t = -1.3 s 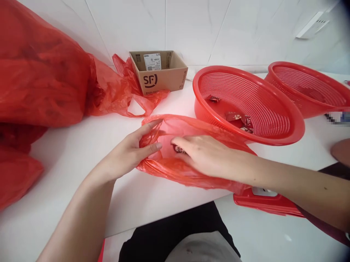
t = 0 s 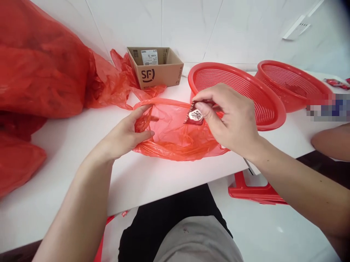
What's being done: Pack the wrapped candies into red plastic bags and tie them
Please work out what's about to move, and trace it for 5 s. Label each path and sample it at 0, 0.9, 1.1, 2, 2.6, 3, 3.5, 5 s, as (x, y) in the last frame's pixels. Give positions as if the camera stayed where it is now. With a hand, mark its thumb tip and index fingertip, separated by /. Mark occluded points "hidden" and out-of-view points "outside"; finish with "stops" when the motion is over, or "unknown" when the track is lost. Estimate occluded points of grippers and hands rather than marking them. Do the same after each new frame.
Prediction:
red plastic bag for candies: (175, 132) (183, 134) (183, 135) (175, 126) (165, 130) (165, 130) (162, 122) (168, 122)
dark red candy packet with white emblem: (195, 115) (168, 127) stops
red candy packet with gold print: hidden (225, 111) (227, 110) (192, 105) (163, 112) (171, 99) (155, 131) (155, 131)
left hand: (155, 133)/(154, 104) (157, 133)/(154, 106) (158, 132)/(154, 106) (155, 121)/(147, 99) (153, 114)/(149, 124) (143, 108)/(145, 114) (139, 116)/(137, 100) (145, 122)/(138, 97)
right hand: (197, 110)/(187, 112) (228, 120)/(222, 117) (230, 118)/(225, 112) (182, 91)/(196, 97) (167, 97)/(175, 110) (175, 95)/(174, 98) (174, 103)/(172, 102) (214, 74)/(207, 67)

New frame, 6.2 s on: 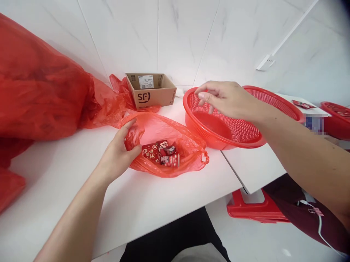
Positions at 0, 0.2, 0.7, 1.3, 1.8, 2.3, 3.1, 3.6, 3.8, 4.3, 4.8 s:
red plastic bag for candies: (164, 144) (163, 145) (164, 146) (164, 147) (165, 148) (166, 149) (182, 143) (181, 133) (179, 136) hidden hidden
dark red candy packet with white emblem: hidden hidden hidden (223, 134) (192, 122) (168, 159) hidden hidden hidden hidden hidden
right hand: (199, 101)/(197, 105) (209, 143)/(205, 134) (210, 147)/(201, 134) (220, 138)/(223, 136) (199, 118)/(189, 134) (216, 135)/(204, 134) (234, 129)/(227, 119) (262, 41)/(267, 34) (236, 48)/(242, 30) (249, 1)/outside unknown

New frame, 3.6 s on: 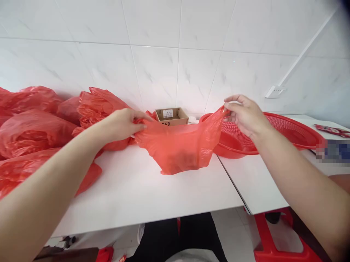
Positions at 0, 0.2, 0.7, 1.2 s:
red plastic bag for candies: (180, 149) (178, 151) (180, 145) (166, 159)
left hand: (146, 125)/(152, 121) (150, 127)/(151, 121) (155, 103)/(158, 109) (182, 118)/(175, 129)
right hand: (223, 107)/(226, 104) (207, 112)/(209, 106) (206, 101)/(208, 93) (166, 111)/(161, 105)

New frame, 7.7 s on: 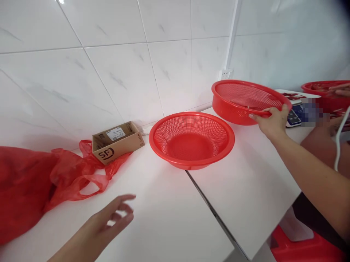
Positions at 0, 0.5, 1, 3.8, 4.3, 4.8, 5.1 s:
red perforated plastic basket: (191, 140) (212, 138) (229, 129) (229, 129) (229, 129) (229, 129) hidden
red perforated plastic basket: (249, 102) (200, 85) (149, 152) (133, 179) stops
left hand: (130, 211)/(132, 199) (194, 159)/(193, 151) outside/(184, 253) unknown
right hand: (252, 116)/(259, 111) (240, 115)/(249, 107) (190, 166)/(194, 158) unknown

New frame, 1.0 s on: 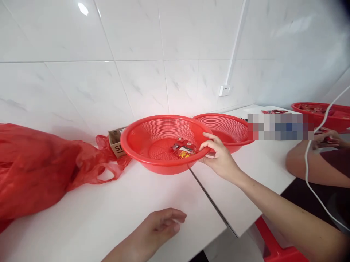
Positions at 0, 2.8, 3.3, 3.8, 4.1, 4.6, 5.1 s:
red perforated plastic basket: (167, 143) (169, 153) stops
stuffed red plastic bag: hidden outside outside (64, 234) (73, 239) (127, 171) (131, 168)

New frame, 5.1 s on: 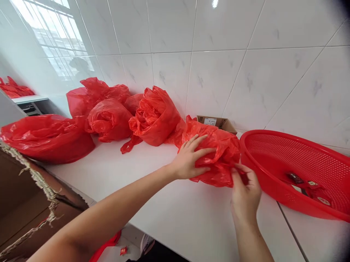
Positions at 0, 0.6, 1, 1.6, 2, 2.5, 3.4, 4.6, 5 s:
stuffed red plastic bag: (212, 154) (228, 159) (227, 160) (218, 156) (216, 153) (221, 155) hidden (102, 175) (102, 175)
rolled bundle of red plastic bags: (156, 116) (156, 116) (159, 129) (158, 125) (157, 100) (170, 124) stops
loose red plastic bag holding spare bags: (179, 133) (183, 135) (174, 143) (174, 143) (174, 143) (178, 142) (88, 102) (206, 187) (216, 179)
left hand: (206, 167)/(212, 151) (182, 152)/(180, 149) (155, 160)/(161, 152) (152, 119)/(151, 119) (156, 107)/(152, 102) (183, 153)/(181, 149) (80, 109)/(90, 101) (187, 173)/(197, 163) (203, 179)/(204, 167)
right hand: (234, 167)/(235, 165) (263, 173)/(273, 174) (255, 173)/(291, 168) (213, 171)/(244, 154) (216, 169)/(245, 153) (218, 169)/(246, 154) unknown

